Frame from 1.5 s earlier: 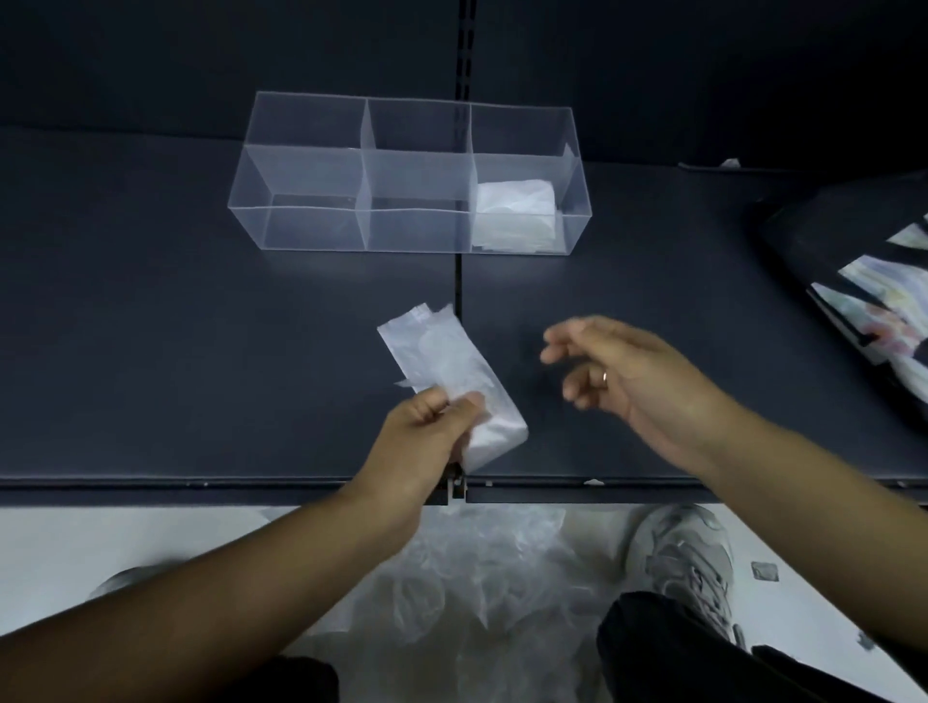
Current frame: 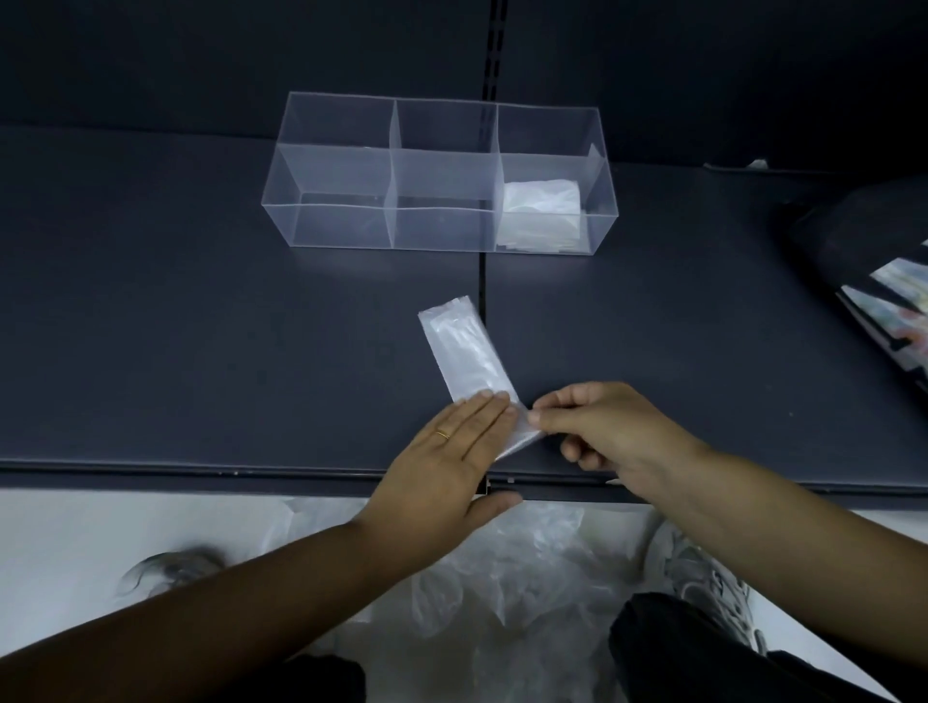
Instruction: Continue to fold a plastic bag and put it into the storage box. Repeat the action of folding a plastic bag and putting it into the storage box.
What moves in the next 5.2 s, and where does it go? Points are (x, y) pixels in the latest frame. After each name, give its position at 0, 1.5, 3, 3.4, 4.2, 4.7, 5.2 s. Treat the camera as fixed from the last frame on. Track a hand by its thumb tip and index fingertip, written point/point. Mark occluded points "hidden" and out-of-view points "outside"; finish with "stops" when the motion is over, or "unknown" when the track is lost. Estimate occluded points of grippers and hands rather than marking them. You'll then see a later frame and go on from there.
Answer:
translucent plastic bag: (478, 374) (480, 349) (514, 288) (541, 210) (523, 204) (540, 204) (540, 204)
translucent plastic bag: (525, 573) (525, 573) (525, 573) (525, 573) (525, 573) (525, 573) (515, 490)
left hand: (519, 490)/(510, 406) (475, 371)/(456, 308) (460, 317)/(456, 329) (419, 407)/(423, 396) (423, 418)/(421, 381) (419, 440)/(415, 379) (483, 456)/(488, 455)
right hand: (525, 415)/(531, 413) (503, 339)/(501, 348) (543, 255)/(554, 258) (571, 176)/(582, 178) (508, 216)/(513, 197) (558, 606)/(570, 589) (505, 412)/(529, 421)

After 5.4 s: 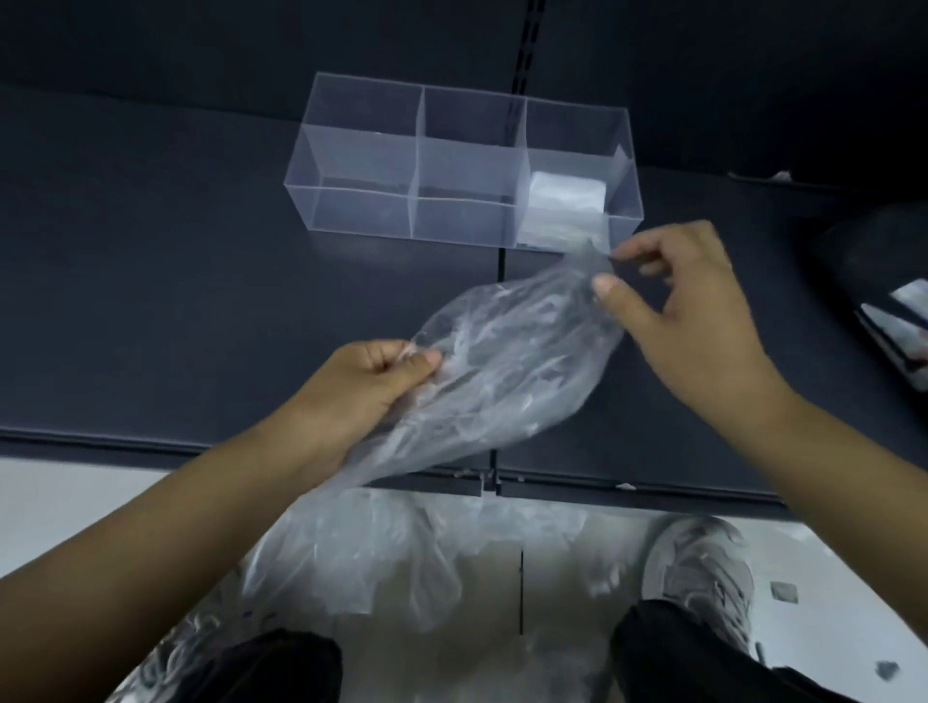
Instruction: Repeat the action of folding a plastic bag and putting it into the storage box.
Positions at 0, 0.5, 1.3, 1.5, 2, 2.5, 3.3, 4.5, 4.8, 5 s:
translucent plastic bag: (493, 370) (473, 372) (450, 398) (458, 477) (507, 434) (520, 437) (415, 401) (433, 343) (440, 337) (450, 341)
left hand: (441, 347)/(451, 371) (473, 375)/(467, 310) (375, 193)/(456, 235) (527, 382)/(523, 370) (445, 293)/(431, 342) (475, 300)/(474, 292) (331, 289)/(337, 305) (334, 373)/(333, 386) (323, 358)/(315, 388) (318, 366)/(308, 403)
right hand: (594, 281)/(611, 262) (478, 398)/(500, 316) (547, 326)/(546, 326) (545, 294)/(539, 296) (623, 269)/(616, 293) (565, 254)/(558, 283) (540, 348)/(535, 303) (597, 401)/(589, 423) (628, 406)/(630, 397) (650, 411)/(649, 391)

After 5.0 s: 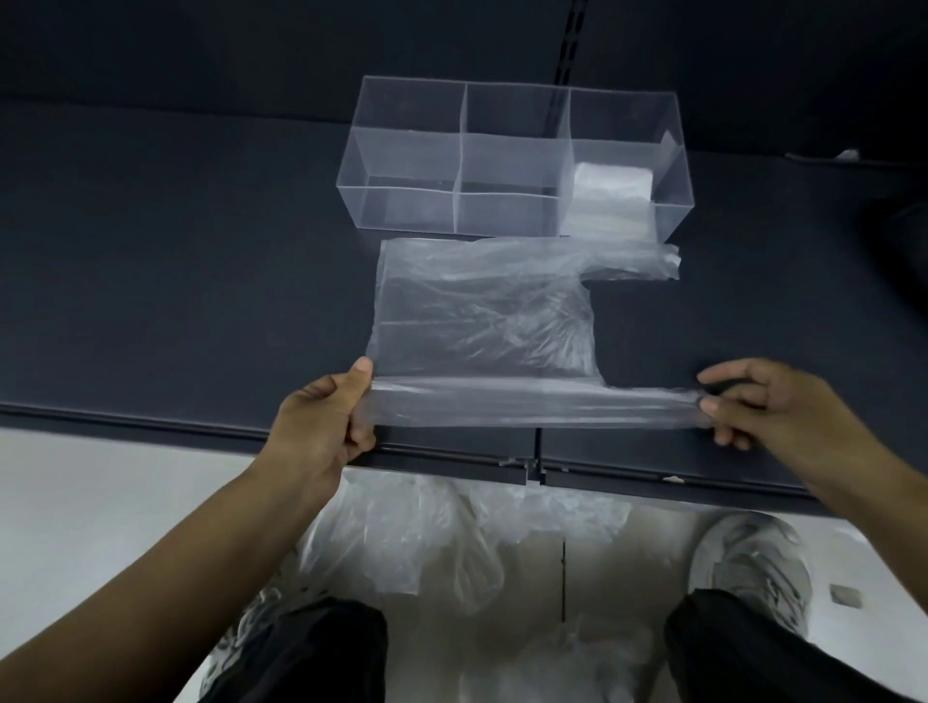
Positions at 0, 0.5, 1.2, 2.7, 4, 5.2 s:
translucent plastic bag: (496, 333) (535, 360) (537, 361) (518, 337) (520, 338) (531, 318)
left hand: (369, 358)/(361, 393) (422, 337)/(427, 319) (475, 485)/(467, 389) (470, 344)/(471, 306) (493, 426)/(481, 366) (484, 401)/(455, 321)
right hand: (700, 404)/(699, 384) (639, 333)/(639, 284) (676, 336)/(709, 288) (659, 305)/(704, 327) (596, 379)/(600, 387) (563, 310)/(556, 270)

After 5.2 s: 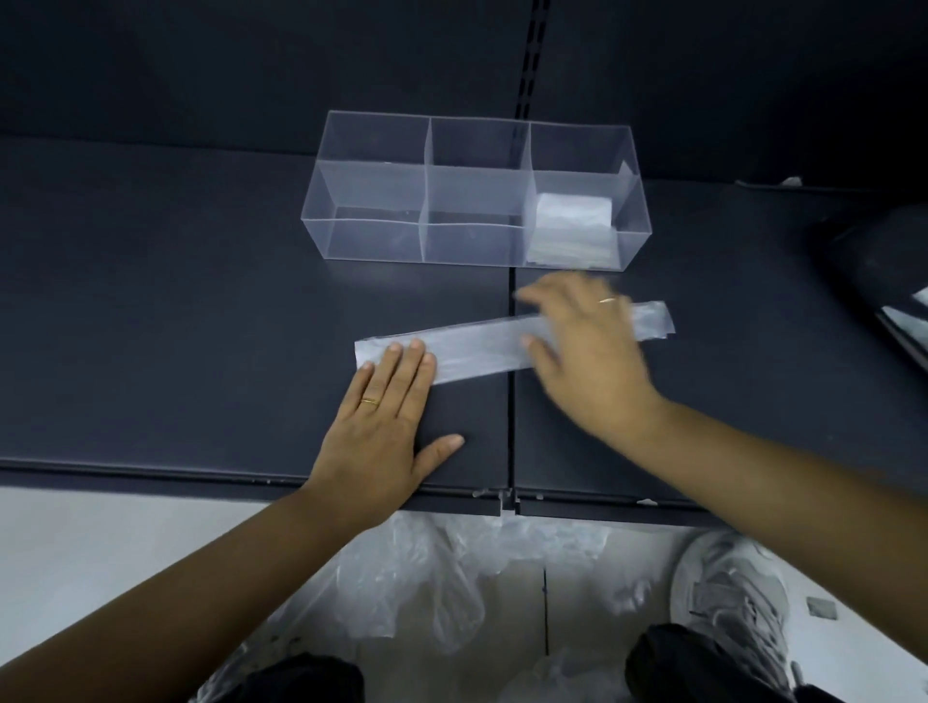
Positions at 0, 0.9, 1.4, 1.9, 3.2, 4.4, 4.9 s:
translucent plastic bag: (500, 345) (511, 407) (512, 402) (469, 402) (471, 380) (467, 373) (475, 389)
left hand: (455, 431)/(425, 351) (625, 521)/(604, 390) (557, 382)/(592, 389) (455, 345)/(490, 348) (460, 375)/(468, 400) (470, 404)/(429, 325) (484, 424)/(410, 338)
right hand: (531, 337)/(523, 297) (647, 498)/(634, 471) (613, 434)/(533, 365) (514, 446)/(510, 435) (499, 413)/(480, 353) (507, 372)/(505, 366) (494, 380)/(502, 364)

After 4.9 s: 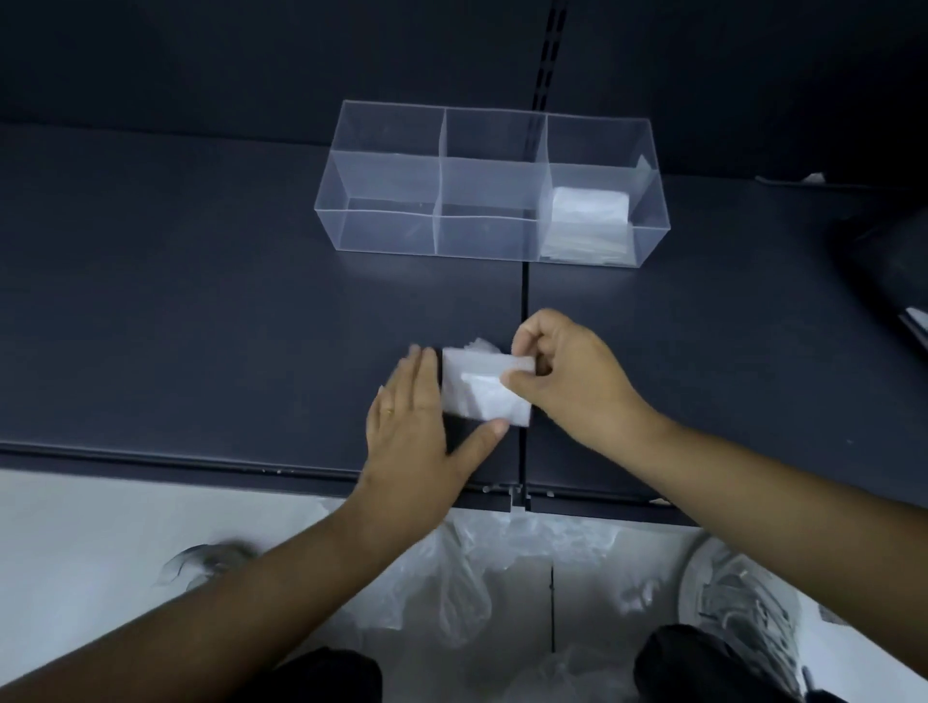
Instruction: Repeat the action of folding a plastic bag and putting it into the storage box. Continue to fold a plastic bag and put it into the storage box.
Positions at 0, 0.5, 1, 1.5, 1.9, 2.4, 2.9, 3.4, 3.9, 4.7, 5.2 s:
translucent plastic bag: (486, 384) (590, 253) (582, 222) (572, 223) (589, 217) stops
translucent plastic bag: (573, 681) (573, 681) (573, 681) (573, 681) (573, 681) (524, 521) (510, 398) (512, 363) (552, 411) (528, 425) (491, 453)
left hand: (497, 419)/(422, 332) (476, 303)/(474, 313) (467, 401)/(471, 402) (444, 436)/(429, 372) (440, 436)/(427, 371) (518, 476)/(510, 487) (491, 390)/(510, 405) (370, 330)/(381, 359) (506, 386)/(518, 360) (382, 353)/(396, 352) (474, 272)/(473, 292)
right hand: (506, 375)/(515, 359) (617, 235)/(625, 221) (612, 190)/(619, 166) (548, 228)/(550, 217) outside/(547, 644) (540, 419)/(558, 407) (506, 386)/(536, 323) (648, 295)/(648, 305) (645, 286)/(638, 302) (630, 308)/(612, 330) (550, 286)/(557, 327)

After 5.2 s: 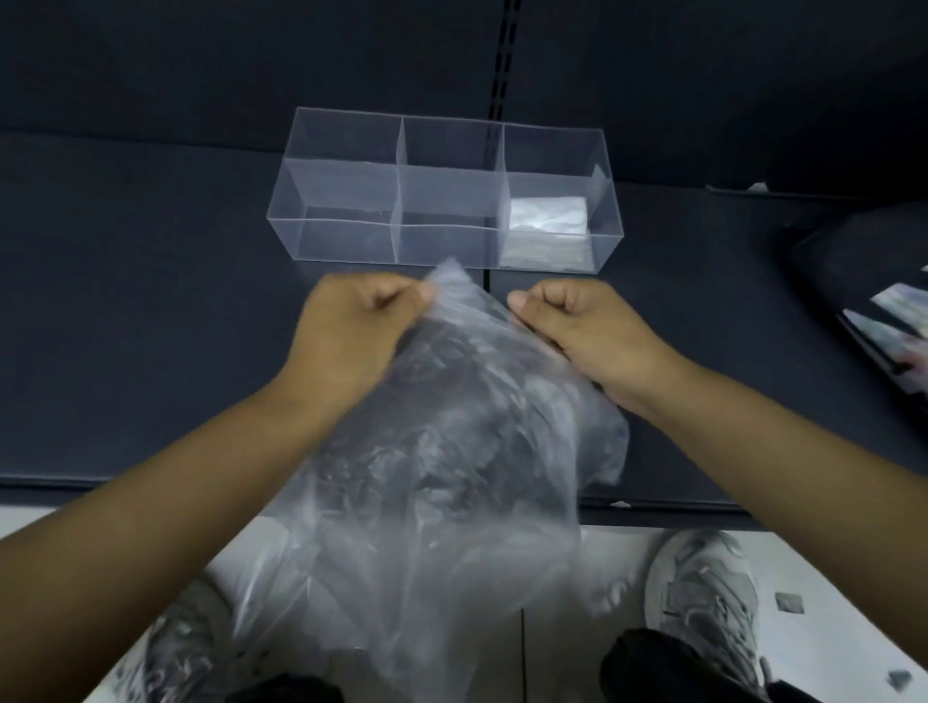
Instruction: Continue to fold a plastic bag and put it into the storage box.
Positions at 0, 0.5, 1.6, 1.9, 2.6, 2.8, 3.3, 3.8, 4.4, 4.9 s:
translucent plastic bag: (450, 464) (388, 443) (420, 406) (415, 408) (437, 386) (437, 383) (438, 373) (430, 398) (428, 415) (418, 405)
left hand: (429, 281)/(430, 301) (326, 311)/(332, 321) (271, 315)/(295, 334) (328, 459)/(341, 466) (322, 455)/(331, 463) (321, 456)/(331, 463) (334, 458)/(339, 458) (353, 503)/(341, 486) (398, 410)/(376, 347) (377, 550)/(371, 438)
right hand: (506, 294)/(514, 334) (543, 348)/(540, 265) (608, 311)/(588, 329) (507, 489)/(515, 468) (572, 397)/(546, 338) (562, 369)/(541, 368) (656, 375)/(652, 377) (645, 418)/(662, 445) (388, 393)/(393, 326) (501, 409)/(512, 342)

